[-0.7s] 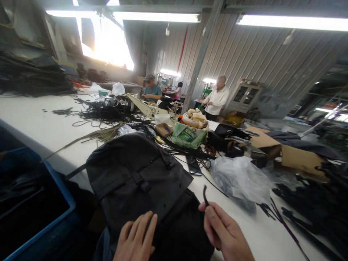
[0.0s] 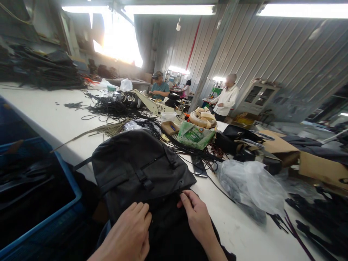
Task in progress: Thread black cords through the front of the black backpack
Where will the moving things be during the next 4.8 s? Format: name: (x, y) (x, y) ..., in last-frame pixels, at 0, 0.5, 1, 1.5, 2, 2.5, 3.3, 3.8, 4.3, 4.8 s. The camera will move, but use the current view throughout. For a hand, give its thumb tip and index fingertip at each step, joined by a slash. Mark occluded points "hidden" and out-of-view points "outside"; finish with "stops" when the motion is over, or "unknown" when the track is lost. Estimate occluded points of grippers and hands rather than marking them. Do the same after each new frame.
black backpack: (151, 192) (151, 192) (150, 193) (151, 194) (150, 191) (149, 192) (147, 189) (147, 187) stops
black cord: (181, 201) (181, 206) (158, 222) (148, 217) (148, 217) (180, 201) (179, 195) (178, 197) (175, 195) (175, 194)
left hand: (146, 232)/(153, 216) (139, 220)/(144, 227) (139, 218)/(143, 217) (142, 217)/(145, 216) (139, 214)/(147, 219) (169, 212)/(172, 210) (169, 196)/(172, 200) (169, 198)/(171, 207) (169, 194)/(175, 199) (166, 197)/(173, 195)
right hand: (181, 192)/(178, 198) (181, 203)/(182, 212) (157, 221)/(161, 235) (151, 218)/(150, 227) (154, 222)/(151, 229) (186, 203)/(178, 199) (184, 197)/(179, 198) (183, 198)/(180, 201) (180, 196)/(179, 196) (184, 197)/(175, 192)

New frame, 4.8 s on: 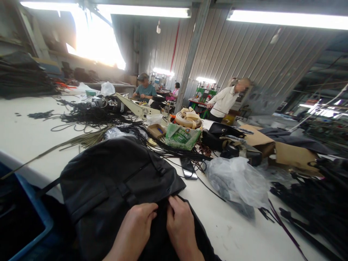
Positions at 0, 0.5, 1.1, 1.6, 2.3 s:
black backpack: (130, 199) (132, 201) (132, 205) (112, 252) (112, 252)
black cord: (163, 204) (157, 203) (158, 208) (161, 213) (154, 213)
left hand: (153, 211)/(161, 207) (148, 208)/(156, 209) (143, 206)/(150, 205) (165, 202)/(167, 206) (163, 153)/(165, 156)
right hand: (173, 206)/(164, 202) (165, 203)/(161, 205) (173, 204)/(171, 202) (175, 202)/(169, 183) (159, 166)/(154, 183)

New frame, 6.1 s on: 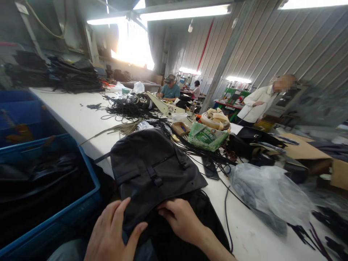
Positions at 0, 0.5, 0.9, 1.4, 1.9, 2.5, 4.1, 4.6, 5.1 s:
black cord: (226, 210) (225, 211) (226, 219) (227, 217) (227, 221) (226, 223) hidden hidden hidden
left hand: (140, 219)/(131, 200) (144, 239)/(139, 227) (133, 236)/(136, 230) (131, 231)/(134, 233) (129, 230)/(126, 232) (130, 235)/(129, 235) unknown
right hand: (162, 213)/(154, 211) (153, 213)/(142, 217) (146, 218)/(143, 221) (140, 214)/(138, 216) (141, 214)/(142, 214) (135, 229)/(134, 229) (150, 207)/(144, 212) (141, 223)/(142, 226) (144, 218)/(145, 212)

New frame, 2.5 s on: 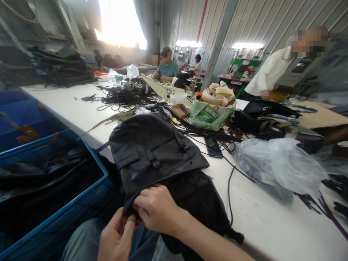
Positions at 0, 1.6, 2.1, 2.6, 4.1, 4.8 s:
black cord: (229, 197) hidden hidden hidden (173, 188) (221, 177)
right hand: (139, 209)/(138, 208) (150, 189)/(146, 193) (142, 203)/(144, 206) (146, 198)/(147, 194) (172, 193)/(168, 191) (236, 166)/(238, 163)

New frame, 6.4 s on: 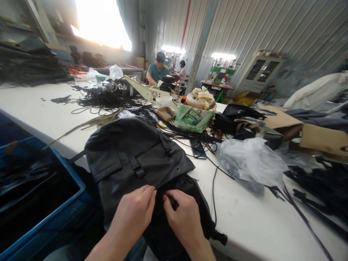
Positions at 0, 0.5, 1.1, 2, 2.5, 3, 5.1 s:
black backpack: (146, 183) (146, 183) (145, 182) (160, 190) (147, 183) (146, 181) hidden
black cord: (166, 197) (162, 191) (159, 188) (166, 165) (200, 184) (216, 193) (206, 169)
left hand: (154, 192)/(157, 194) (155, 190)/(157, 191) (156, 186)/(158, 183) (176, 132)/(173, 140) unknown
right hand: (166, 197)/(163, 201) (166, 193)/(167, 200) (164, 191)/(162, 197) (164, 192)/(160, 189) (200, 199)/(197, 194) (212, 194)/(216, 204) (210, 151)/(210, 141)

